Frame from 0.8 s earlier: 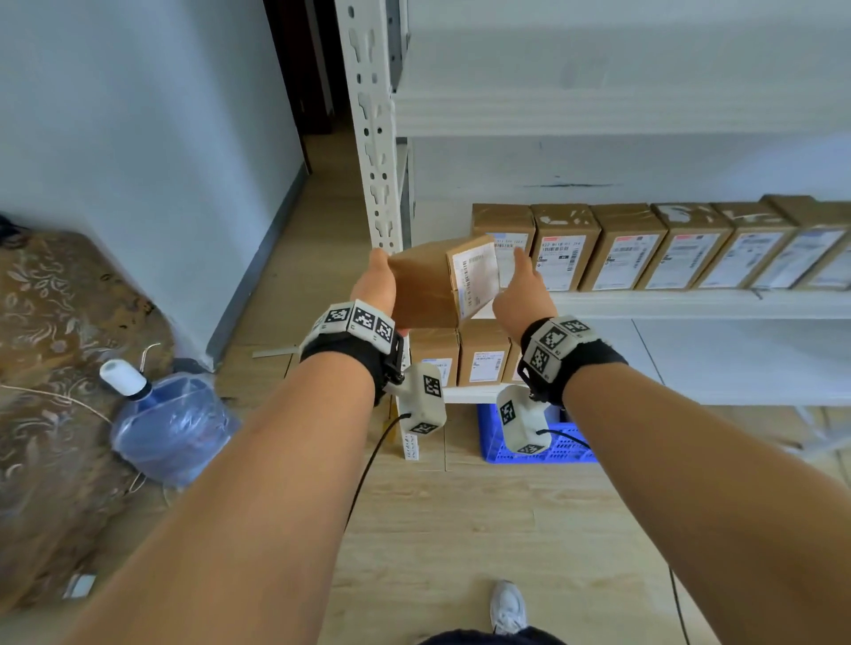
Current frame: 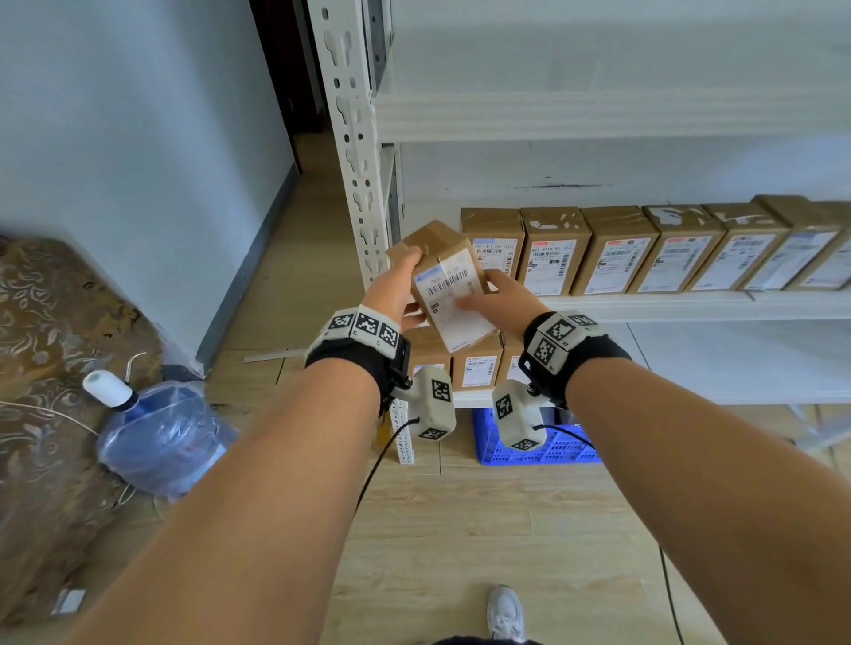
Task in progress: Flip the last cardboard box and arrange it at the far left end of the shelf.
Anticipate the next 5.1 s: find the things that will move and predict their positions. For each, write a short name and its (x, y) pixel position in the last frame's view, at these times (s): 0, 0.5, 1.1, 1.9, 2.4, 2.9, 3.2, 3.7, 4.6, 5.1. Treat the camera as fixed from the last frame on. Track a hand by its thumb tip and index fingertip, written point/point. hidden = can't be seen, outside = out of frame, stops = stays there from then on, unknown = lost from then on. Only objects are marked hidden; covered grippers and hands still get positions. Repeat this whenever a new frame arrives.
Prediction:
small brown cardboard box with white label: (443, 285) (430, 265) (428, 249) (434, 246) (433, 245) (429, 239) (430, 238) (430, 242) (424, 248) (424, 248)
left hand: (426, 250)/(435, 278) (424, 257)/(425, 281) (415, 239)/(401, 252) (450, 243)/(428, 218) (441, 243)/(428, 220) (451, 251)/(441, 206) (482, 250)/(451, 204) (475, 242)/(471, 216) (559, 246)/(550, 200) (624, 244)/(631, 215)
right hand: (460, 297)/(469, 280) (450, 280)/(460, 264) (460, 256)/(455, 243) (495, 249)/(480, 215) (495, 239)/(476, 218) (511, 242)/(497, 206) (540, 245)/(538, 210) (552, 246)/(548, 215) (614, 242)/(607, 202) (687, 244)/(672, 207)

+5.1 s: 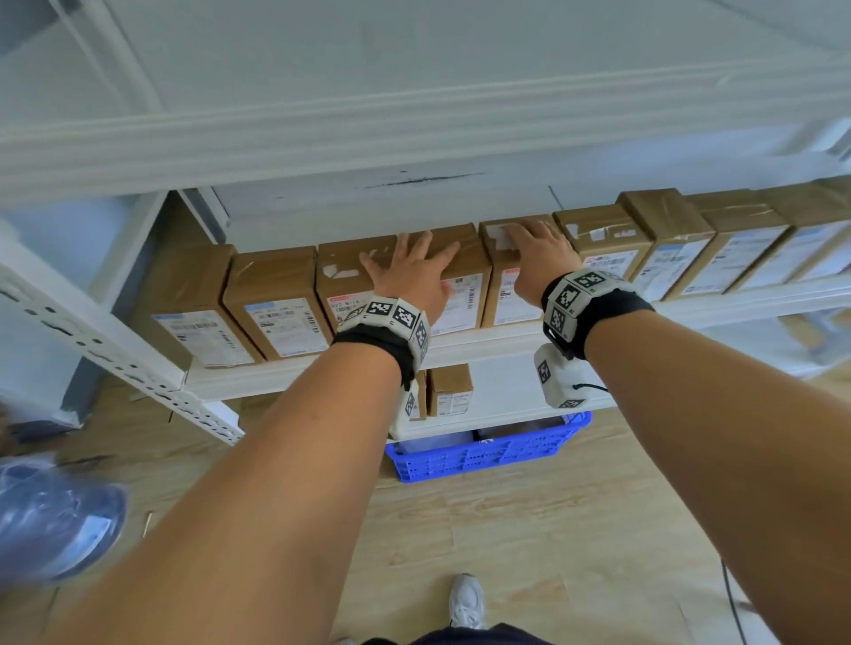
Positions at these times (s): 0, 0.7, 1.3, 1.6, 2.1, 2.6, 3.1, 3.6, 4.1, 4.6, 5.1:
left hand: (449, 284)/(457, 241) (459, 282)/(472, 225) (613, 265)/(614, 203) (598, 259)/(609, 216) (601, 261)/(608, 211) (695, 249)/(702, 187) (764, 244)/(742, 194) (759, 243)/(739, 200) (805, 237)/(797, 174) outside outside
right hand: (528, 276)/(511, 225) (548, 275)/(536, 222) (696, 251)/(680, 187) (693, 256)/(673, 205) (694, 254)/(673, 207) (780, 240)/(770, 186) (819, 235)/(804, 186) (817, 232)/(801, 191) outside outside outside

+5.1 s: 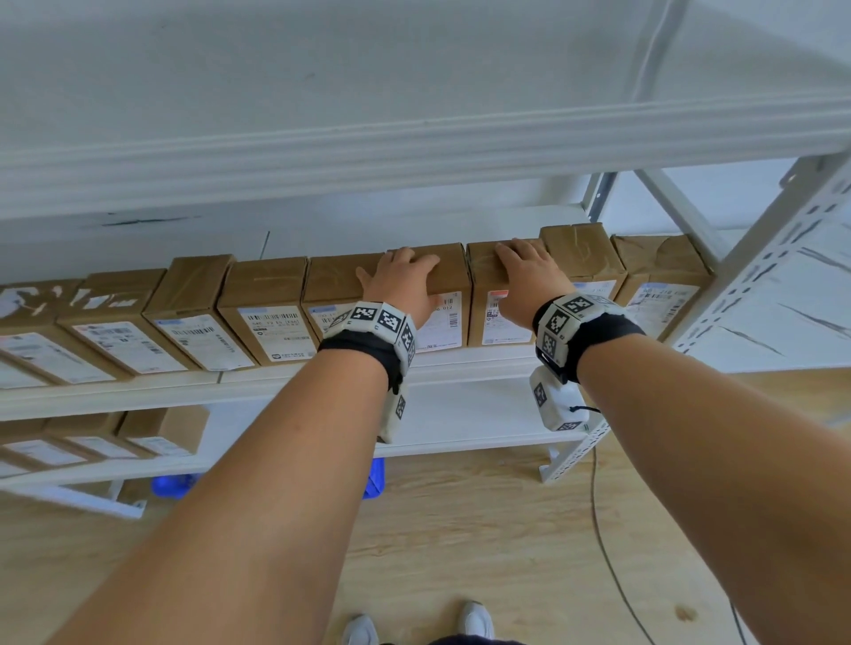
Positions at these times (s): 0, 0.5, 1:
left hand: (440, 296)/(436, 256) (490, 299)/(478, 232) (581, 299)/(580, 242)
right hand: (506, 298)/(501, 241) (558, 293)/(552, 225) (653, 298)/(650, 238)

